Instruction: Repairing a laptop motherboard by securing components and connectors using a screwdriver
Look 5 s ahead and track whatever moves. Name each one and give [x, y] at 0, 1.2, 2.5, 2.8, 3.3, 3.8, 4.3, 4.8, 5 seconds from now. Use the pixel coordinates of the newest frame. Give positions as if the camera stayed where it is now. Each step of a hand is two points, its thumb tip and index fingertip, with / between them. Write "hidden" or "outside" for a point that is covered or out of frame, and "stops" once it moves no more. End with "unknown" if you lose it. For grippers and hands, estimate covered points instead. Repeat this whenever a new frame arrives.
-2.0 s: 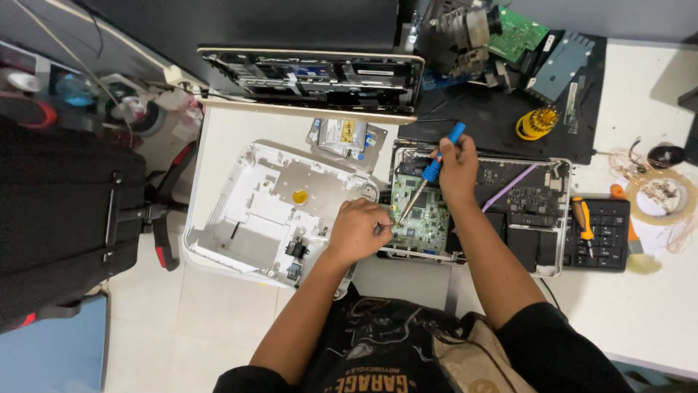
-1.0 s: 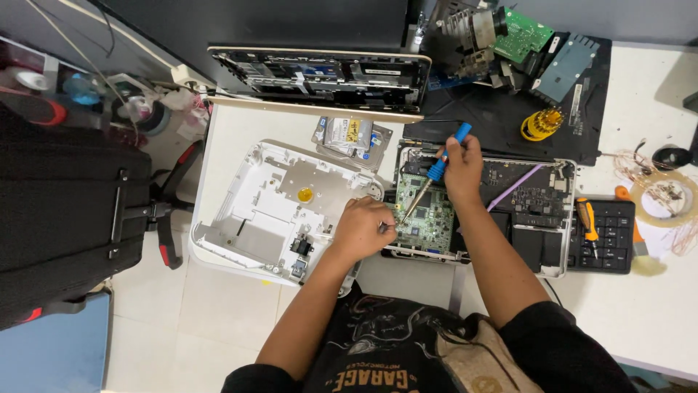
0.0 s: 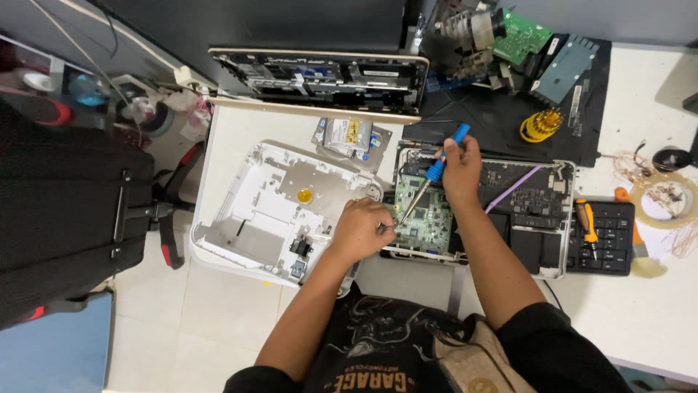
small metal tweezers: [385, 228] [382, 222] [373, 214] [364, 222] [381, 224] hidden hidden hidden hidden
left hand: [392, 231]/[388, 228] [388, 223]/[387, 221] [386, 209]/[386, 211] [376, 216]/[378, 217] [391, 221]/[392, 223] [401, 222]/[399, 225] stops
right hand: [449, 140]/[452, 138] [450, 140]/[449, 140] [439, 132]/[439, 133] [433, 129]/[433, 132] [436, 133]/[435, 135] [438, 132]/[435, 134] stops

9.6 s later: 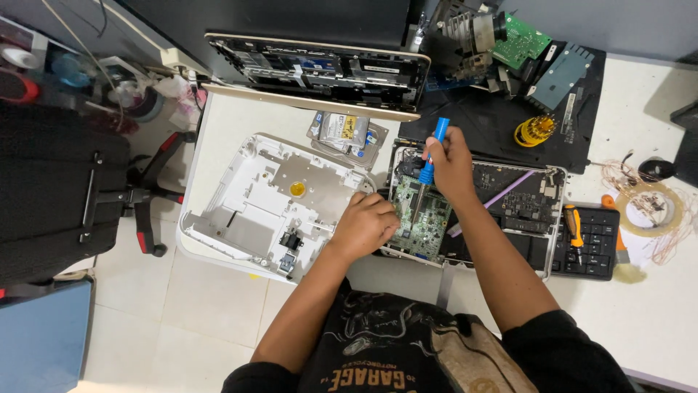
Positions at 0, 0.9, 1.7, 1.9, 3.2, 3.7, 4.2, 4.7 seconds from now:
blue soldering iron: [425, 174] [405, 188] [401, 193] [401, 193] [398, 199] [397, 198] [399, 198] [405, 187]
left hand: [395, 220]/[391, 227] [383, 225]/[381, 225] [382, 221]/[377, 227] [384, 219]/[375, 228] [383, 223]/[371, 233] [383, 228]/[376, 231] [390, 226]/[383, 231] [394, 226]/[387, 227]
right hand: [432, 138]/[433, 137] [401, 196]/[405, 185] [397, 203]/[400, 186] [397, 203]/[401, 187] [395, 201]/[398, 189] [394, 206]/[400, 189] [395, 204]/[402, 185] [399, 187]/[409, 171]

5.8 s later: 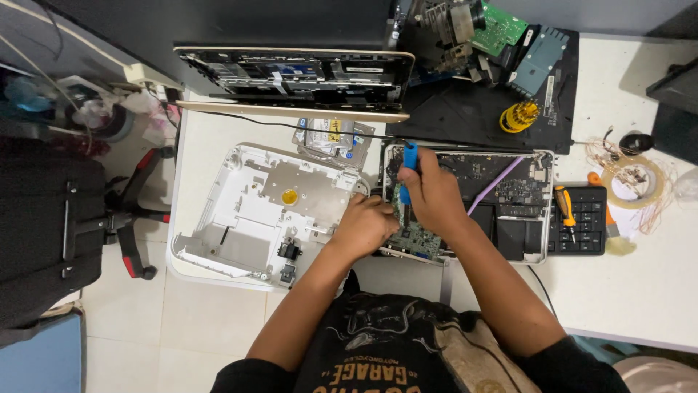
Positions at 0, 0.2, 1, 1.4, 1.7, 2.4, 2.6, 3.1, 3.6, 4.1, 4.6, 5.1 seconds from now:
left hand: [397, 227]/[387, 232] [397, 226]/[388, 232] [398, 233]/[392, 229] [388, 228]/[380, 228] [386, 228]/[378, 228] [388, 226]/[376, 231] [387, 226]/[376, 231] [387, 224]/[376, 230] [384, 226]/[377, 229] stops
right hand: [409, 170]/[406, 163] [409, 167]/[407, 162] [405, 167]/[410, 156] [402, 172]/[406, 162] [398, 174]/[405, 160] [401, 170]/[406, 160] [401, 172]/[407, 160] [400, 170]/[406, 159] [399, 174]/[407, 160] stops

